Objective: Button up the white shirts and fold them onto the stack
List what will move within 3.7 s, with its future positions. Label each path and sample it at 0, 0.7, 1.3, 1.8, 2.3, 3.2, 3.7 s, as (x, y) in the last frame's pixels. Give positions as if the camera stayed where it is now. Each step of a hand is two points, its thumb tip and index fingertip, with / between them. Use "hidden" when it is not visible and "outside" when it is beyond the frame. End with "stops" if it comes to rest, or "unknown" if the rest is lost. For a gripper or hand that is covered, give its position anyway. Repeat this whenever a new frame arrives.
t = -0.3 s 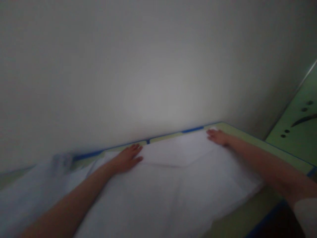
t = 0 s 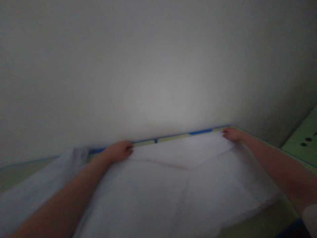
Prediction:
left hand: (135, 151)/(136, 149) (113, 153)/(113, 153) (116, 154)/(121, 149) (115, 152)/(120, 152) (132, 147)/(137, 141) (143, 150)/(145, 146) (136, 146)/(133, 146)
right hand: (223, 135)/(222, 135) (222, 132)/(222, 129) (213, 136)/(211, 132) (216, 132)/(215, 132) (190, 138)/(186, 133) (210, 135)/(210, 131) (219, 134)/(221, 135)

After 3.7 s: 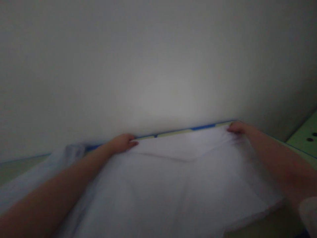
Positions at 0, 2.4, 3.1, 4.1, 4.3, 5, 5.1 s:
white collared shirt: (178, 178) (171, 159) (160, 198) (171, 198) (171, 191) (190, 221) (189, 211)
left hand: (137, 143)/(134, 144) (116, 167)/(121, 165) unknown
right hand: (227, 130)/(229, 131) (243, 141)/(242, 136) outside (170, 167)/(164, 161) (171, 163)/(166, 159) (204, 170)/(205, 92) (201, 161)/(200, 96)

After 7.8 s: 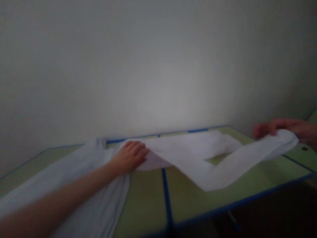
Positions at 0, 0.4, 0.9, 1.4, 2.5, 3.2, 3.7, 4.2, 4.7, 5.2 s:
white collared shirt: (186, 152) (182, 150) (177, 149) (179, 148) (177, 148) (178, 152) stops
left hand: (145, 161)/(149, 154) (140, 145)/(141, 145) (127, 165)/(132, 165) (130, 163)/(135, 154) (126, 164)/(129, 157) (120, 169)/(124, 161) unknown
right hand: (272, 134)/(275, 136) (227, 104)/(225, 104) (233, 138)/(230, 136) (227, 141)/(224, 136) (233, 139)/(232, 133) (247, 150)/(240, 146) (249, 155)/(246, 153) (241, 152)/(243, 151) (230, 145)/(232, 143) (228, 150)/(229, 143)

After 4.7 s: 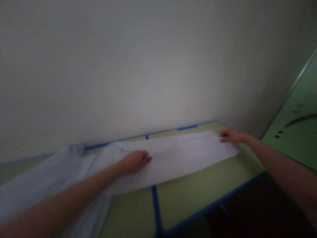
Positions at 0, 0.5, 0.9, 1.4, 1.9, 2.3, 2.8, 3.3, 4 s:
white collared shirt: (171, 157) (169, 156) (167, 159) (167, 155) (163, 152) (163, 154) (162, 155) (163, 153) (166, 141)
left hand: (152, 157)/(146, 162) (142, 166)/(134, 171) (149, 169)/(149, 161) (146, 164)/(146, 151) (128, 154)/(126, 146) (142, 182)/(144, 156) (118, 188)/(131, 153) (125, 171)/(131, 144) (169, 158)/(165, 142)
right hand: (221, 142)/(222, 140) (219, 147)/(220, 140) (210, 140)/(207, 131) unknown

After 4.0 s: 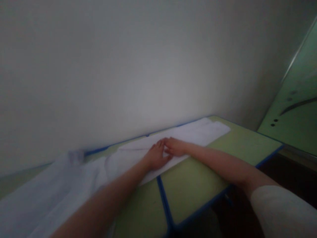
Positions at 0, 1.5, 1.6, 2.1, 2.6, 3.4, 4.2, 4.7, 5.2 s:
white collared shirt: (167, 140) (165, 156) (168, 157) (164, 157) (162, 156) (173, 138) (195, 146) (201, 150) (198, 149)
left hand: (172, 157)/(167, 141) (185, 127)/(182, 126) (189, 126)/(186, 123) (192, 111)/(195, 110) (172, 101)/(173, 100) (146, 136)/(150, 136) (172, 153)/(171, 154) (181, 125)/(178, 129) (178, 122)/(175, 122)
right hand: (166, 152)/(160, 144) (217, 134)/(222, 132) (213, 133)/(215, 132) (209, 121)/(212, 118) (187, 115)/(187, 111) (159, 160)/(157, 157) (222, 152)/(214, 154) (213, 125)/(212, 124) (205, 127)/(204, 124)

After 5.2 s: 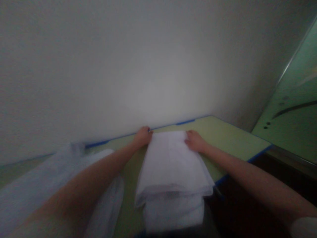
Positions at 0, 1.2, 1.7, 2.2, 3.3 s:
white collared shirt: (172, 172) hidden (267, 205) (187, 151) (214, 129)
left hand: (154, 132)/(151, 131) outside (181, 101)/(178, 102) unknown
right hand: (184, 143)/(184, 138) outside/(232, 231) unknown

